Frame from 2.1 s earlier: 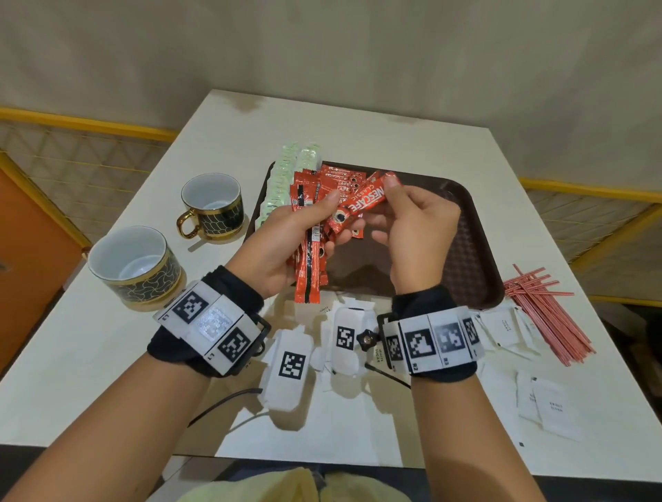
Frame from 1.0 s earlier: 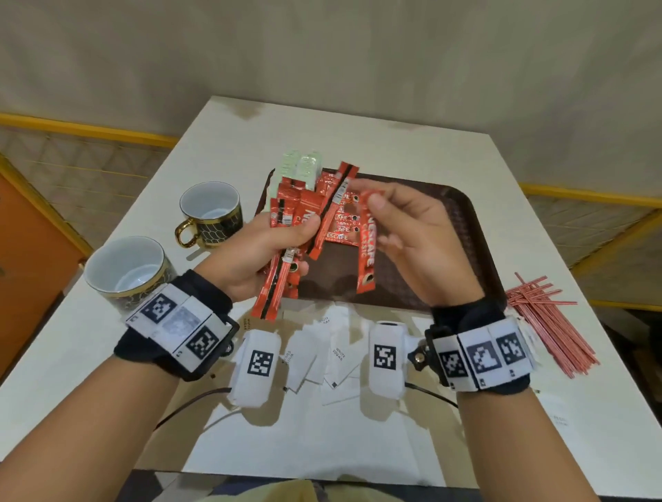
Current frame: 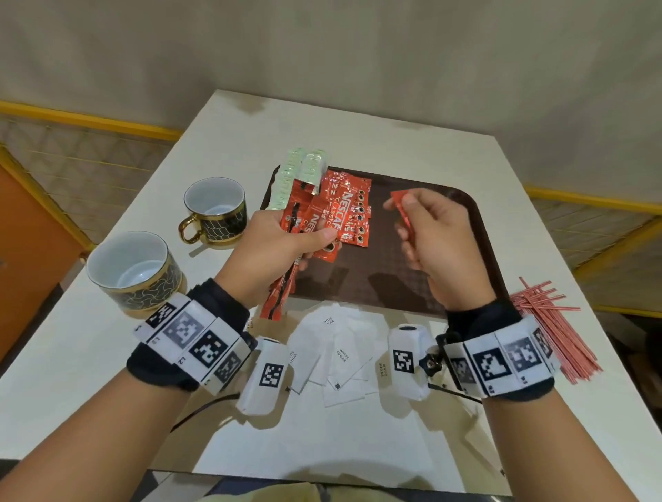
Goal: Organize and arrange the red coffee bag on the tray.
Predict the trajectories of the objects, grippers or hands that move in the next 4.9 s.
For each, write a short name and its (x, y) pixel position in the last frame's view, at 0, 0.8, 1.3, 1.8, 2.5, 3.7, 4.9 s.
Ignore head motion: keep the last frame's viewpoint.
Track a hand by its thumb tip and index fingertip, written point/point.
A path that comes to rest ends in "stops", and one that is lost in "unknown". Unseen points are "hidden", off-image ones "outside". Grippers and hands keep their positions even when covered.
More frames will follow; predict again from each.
bunch of red coffee sachets: (293, 240) (306, 255) (279, 243) (278, 246) (258, 240) (294, 235) (312, 252)
red Nescafe sachet: (402, 209) (344, 237) (340, 241) (346, 244) (338, 249) hidden hidden
left hand: (332, 226)/(330, 223) (339, 233)/(336, 229) (314, 218)/(309, 218) (311, 233)/(313, 224) (294, 227)/(290, 219) (293, 195)/(302, 202) (331, 235)/(333, 225)
right hand: (413, 198)/(391, 208) (344, 214)/(343, 216) (347, 243)/(347, 230) (353, 248)/(353, 233) (343, 250)/(344, 235) (317, 245)/(316, 259) (356, 230)/(351, 229)

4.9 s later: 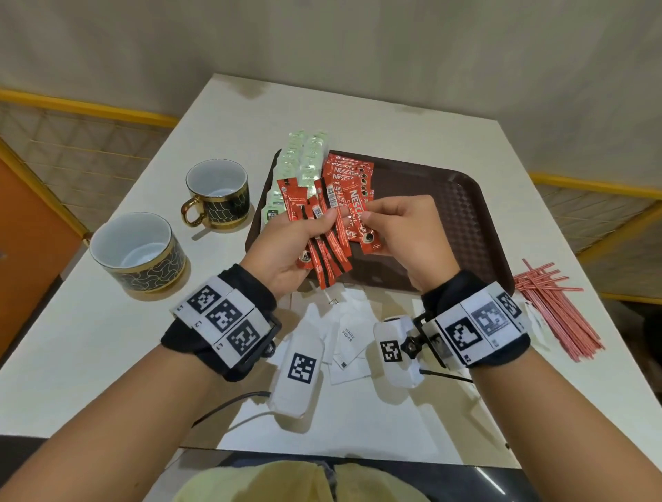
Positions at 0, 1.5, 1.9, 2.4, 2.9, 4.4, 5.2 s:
bunch of red coffee sachets: (317, 232) (319, 239) (281, 239) (251, 246) (254, 250) (289, 236) (305, 245)
red Nescafe sachet: (361, 215) (355, 229) (364, 225) (343, 231) (340, 239) hidden hidden
left hand: (336, 214)/(337, 205) (346, 224)/(344, 213) (308, 225)/(314, 214) (275, 229)/(281, 219) (279, 234)/(284, 224) (291, 204)/(309, 196) (285, 196)/(324, 208)
right hand: (361, 210)/(355, 209) (360, 231)/(357, 234) (365, 227)/(369, 225) (350, 233)/(351, 232) (346, 237)/(345, 234) (300, 243)/(305, 247) (319, 266)/(318, 255)

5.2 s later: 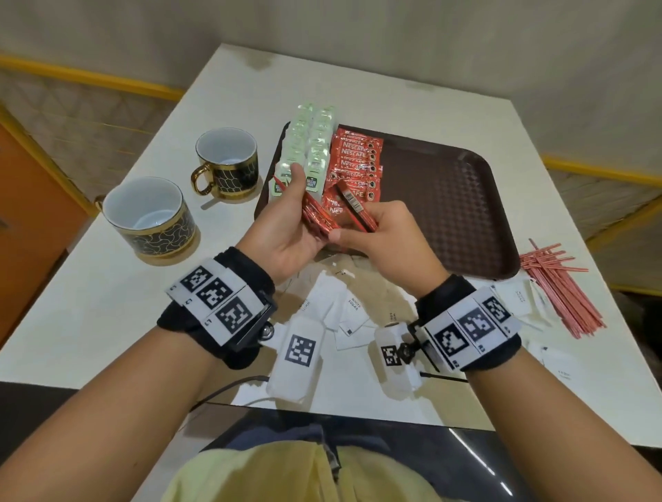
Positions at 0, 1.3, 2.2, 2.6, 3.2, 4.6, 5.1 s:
bunch of red coffee sachets: (314, 214) (300, 203) (256, 177) (257, 174) (308, 209) hidden hidden
red Nescafe sachet: (356, 207) (355, 219) (348, 219) (344, 218) (348, 230) hidden hidden
left hand: (296, 163)/(334, 178) (335, 180)/(331, 193) (289, 181)/(290, 184) (288, 178)/(288, 185) (324, 204)/(337, 203) (354, 200)/(357, 209) (354, 226)/(359, 203)
right hand: (329, 233)/(328, 224) (367, 217)/(365, 202) (357, 217)/(357, 214) (353, 215)/(354, 203) (324, 183)/(325, 176) (413, 200)/(391, 198) (402, 201)/(395, 186)

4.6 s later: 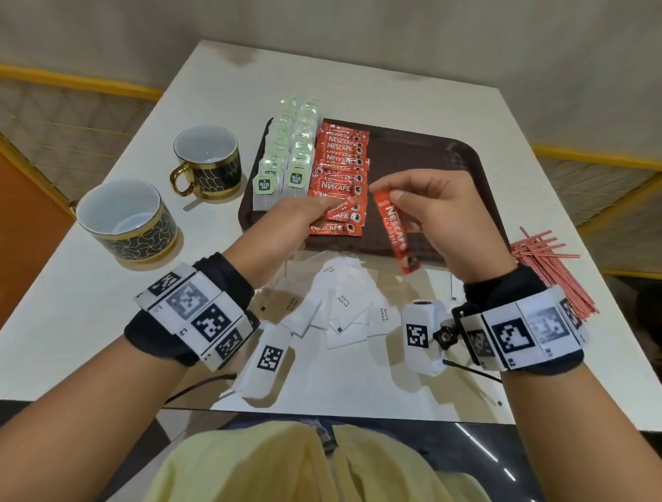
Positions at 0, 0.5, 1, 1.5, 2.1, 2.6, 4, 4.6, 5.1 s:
red Nescafe sachet: (395, 231) (392, 227) (352, 233) (342, 229) (354, 221) (326, 225) hidden hidden hidden
left hand: (337, 195)/(342, 204) (338, 221)/(343, 197) (340, 233)/(345, 213) (343, 217)/(352, 210) (283, 201)/(284, 180) (288, 225)/(298, 219) (324, 220)/(328, 197) (323, 213)/(335, 174) (329, 195)/(327, 183)
right hand: (397, 192)/(375, 191) (386, 193)/(378, 178) (368, 202)/(365, 199) (352, 204)/(361, 203) (362, 239)/(366, 225) (340, 242)/(342, 226) (349, 200)/(343, 201) (356, 193)/(352, 196) (362, 185)/(357, 191)

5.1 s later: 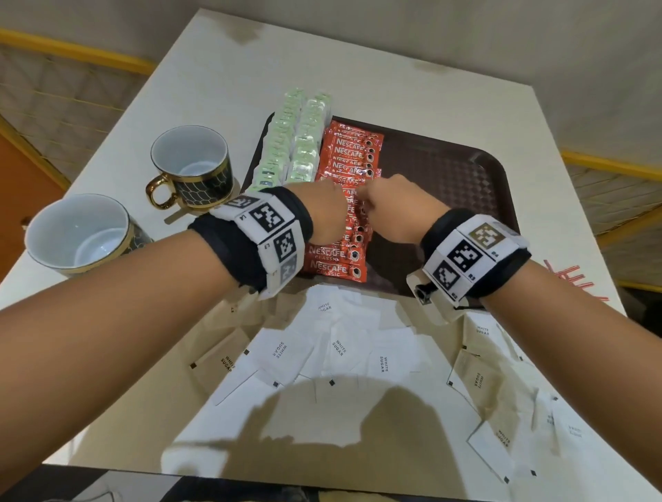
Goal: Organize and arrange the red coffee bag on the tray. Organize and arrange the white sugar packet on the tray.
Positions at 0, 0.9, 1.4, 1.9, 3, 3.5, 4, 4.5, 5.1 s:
bunch of white sugar packets: (323, 344) (323, 344) (324, 332) (292, 312) (254, 246) (238, 262) (247, 247) (308, 254) (312, 260)
left hand: (331, 216)/(330, 198) (305, 222)/(308, 229) (288, 337)/(294, 298) (303, 324)/(300, 306) (273, 238)/(279, 211) (255, 260)/(255, 229) (259, 244)/(279, 221) (328, 238)/(352, 226) (334, 255)/(343, 231)
right hand: (370, 206)/(364, 210) (379, 238)/(372, 237) (333, 368)/(361, 335) (407, 306)/(393, 290) (326, 321)/(376, 357) (308, 323)/(335, 295) (343, 225)/(328, 197) (307, 244)/(328, 209) (352, 392)/(380, 380)

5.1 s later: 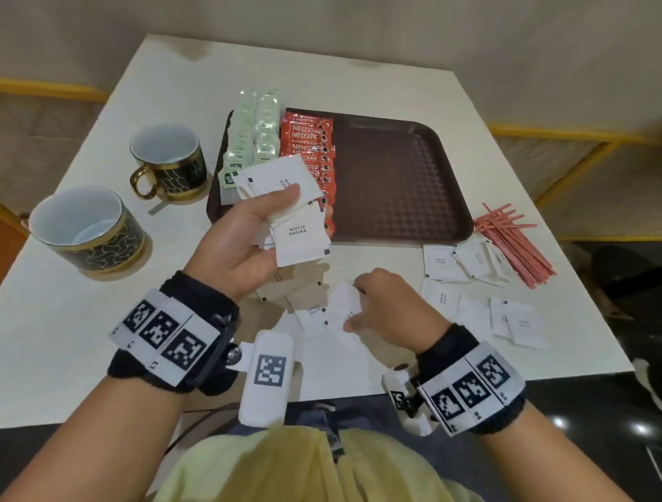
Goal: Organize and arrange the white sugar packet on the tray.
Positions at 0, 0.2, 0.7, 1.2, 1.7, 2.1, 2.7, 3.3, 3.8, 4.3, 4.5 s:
bunch of white sugar packets: (287, 207) (244, 200) (197, 226) (270, 190) (286, 159) (303, 159) (297, 152) (306, 151) (282, 191) (278, 190) (280, 197)
white sugar packet: hidden hidden hidden hidden (325, 155) (345, 146) (396, 111) (354, 132) (372, 113) (357, 115) (359, 119)
white sugar packet: hidden hidden hidden hidden hidden hidden (330, 134) (338, 138) (360, 119) (345, 123) (346, 126)
left hand: (303, 195)/(308, 181) (261, 183)/(268, 171) (214, 210)/(216, 193) (249, 160)/(290, 162) (297, 156)/(299, 129) (317, 140)/(317, 124) (314, 138)/(306, 117) (327, 140)/(319, 114) (300, 174)/(289, 154) (297, 177)/(286, 171) (297, 182)/(287, 176)
right hand: (341, 325)/(361, 308) (350, 304)/(368, 302) (326, 306)/(318, 297) (291, 186)/(290, 158) (305, 171)/(317, 133) (343, 146)/(358, 124) (412, 119)/(412, 108) (362, 117)/(358, 116) (374, 98)/(368, 99) (351, 105)/(347, 105) (350, 106)/(347, 107)

